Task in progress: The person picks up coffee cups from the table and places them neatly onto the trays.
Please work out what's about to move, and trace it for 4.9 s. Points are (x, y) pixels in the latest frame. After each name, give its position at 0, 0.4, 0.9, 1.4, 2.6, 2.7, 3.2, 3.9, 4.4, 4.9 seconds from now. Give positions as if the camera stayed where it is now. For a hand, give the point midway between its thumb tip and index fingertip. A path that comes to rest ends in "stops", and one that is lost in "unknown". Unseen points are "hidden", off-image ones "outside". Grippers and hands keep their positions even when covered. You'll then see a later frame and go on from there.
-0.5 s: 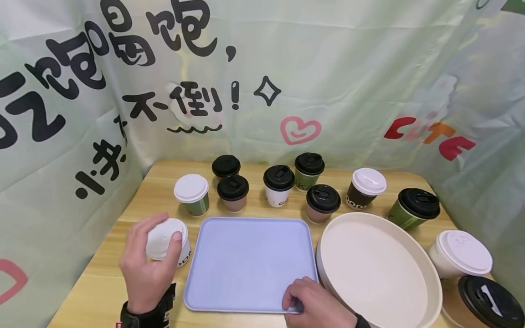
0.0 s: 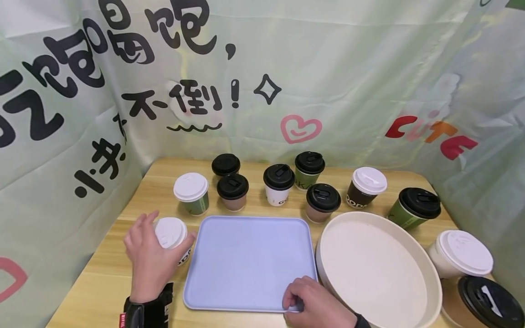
white paper cup with white lid: (171, 240) (174, 238) (177, 238) (176, 237) (202, 222) (206, 223) (219, 221) (211, 216) stops
left hand: (179, 226) (180, 232) (181, 234) (176, 230) (203, 222) (208, 223) (218, 223) (213, 221) stops

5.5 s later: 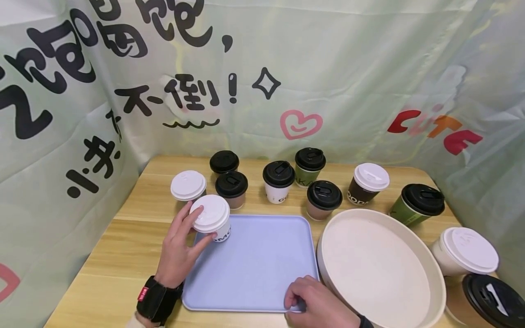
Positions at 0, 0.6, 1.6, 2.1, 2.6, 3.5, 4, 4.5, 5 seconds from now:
left hand: (211, 225) (207, 223) (205, 223) (204, 224) (207, 224) (206, 223) (204, 221) (203, 220) (179, 217)

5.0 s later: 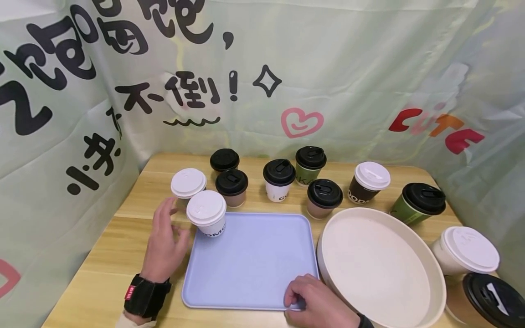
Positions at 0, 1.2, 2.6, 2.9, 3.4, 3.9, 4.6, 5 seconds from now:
green paper cup with white lid: (189, 186) (190, 185) (145, 207) (178, 228) (193, 245) (207, 252) stops
left hand: (179, 215) (190, 199) (150, 215) (176, 238) (192, 255) (209, 258) (215, 253) (215, 254)

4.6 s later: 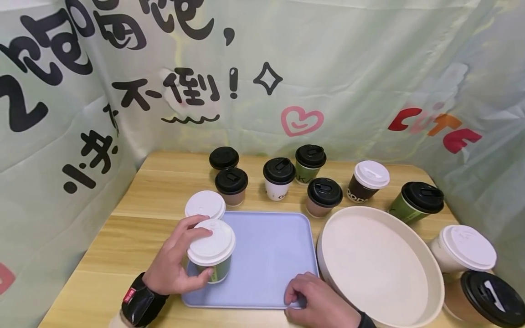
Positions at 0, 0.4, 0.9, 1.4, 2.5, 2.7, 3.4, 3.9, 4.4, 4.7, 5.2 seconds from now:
green paper cup with white lid: (212, 250) (212, 250) (212, 249) (208, 253) (205, 257) (201, 258) (203, 262) (201, 265) stops
left hand: (215, 252) (216, 253) (215, 254) (212, 260) (220, 258) (216, 259) (214, 260) (212, 263) (205, 268) (193, 270) (179, 169)

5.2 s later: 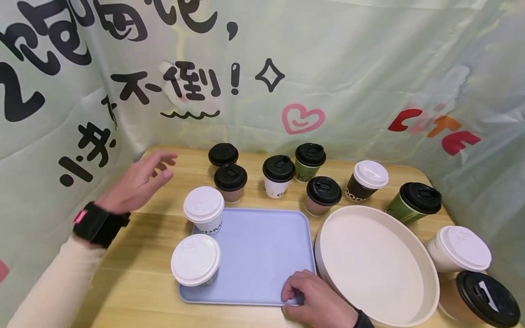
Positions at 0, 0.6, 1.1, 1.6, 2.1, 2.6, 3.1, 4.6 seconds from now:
brown paper cup with black lid: (223, 157) (223, 157) (223, 157) (225, 157) (205, 147) (194, 138) (206, 160) (245, 196)
left hand: (179, 164) (214, 154) (225, 162) (228, 158) (208, 144) (194, 138) (200, 163) (245, 200)

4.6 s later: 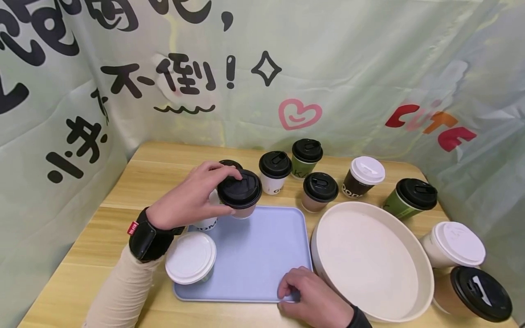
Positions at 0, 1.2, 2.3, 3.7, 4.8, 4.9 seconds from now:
brown paper cup with black lid: (240, 193) (238, 202) (236, 220) (249, 228) (243, 222) (243, 220)
left hand: (241, 197) (232, 208) (235, 211) (249, 218) (246, 206) (245, 205)

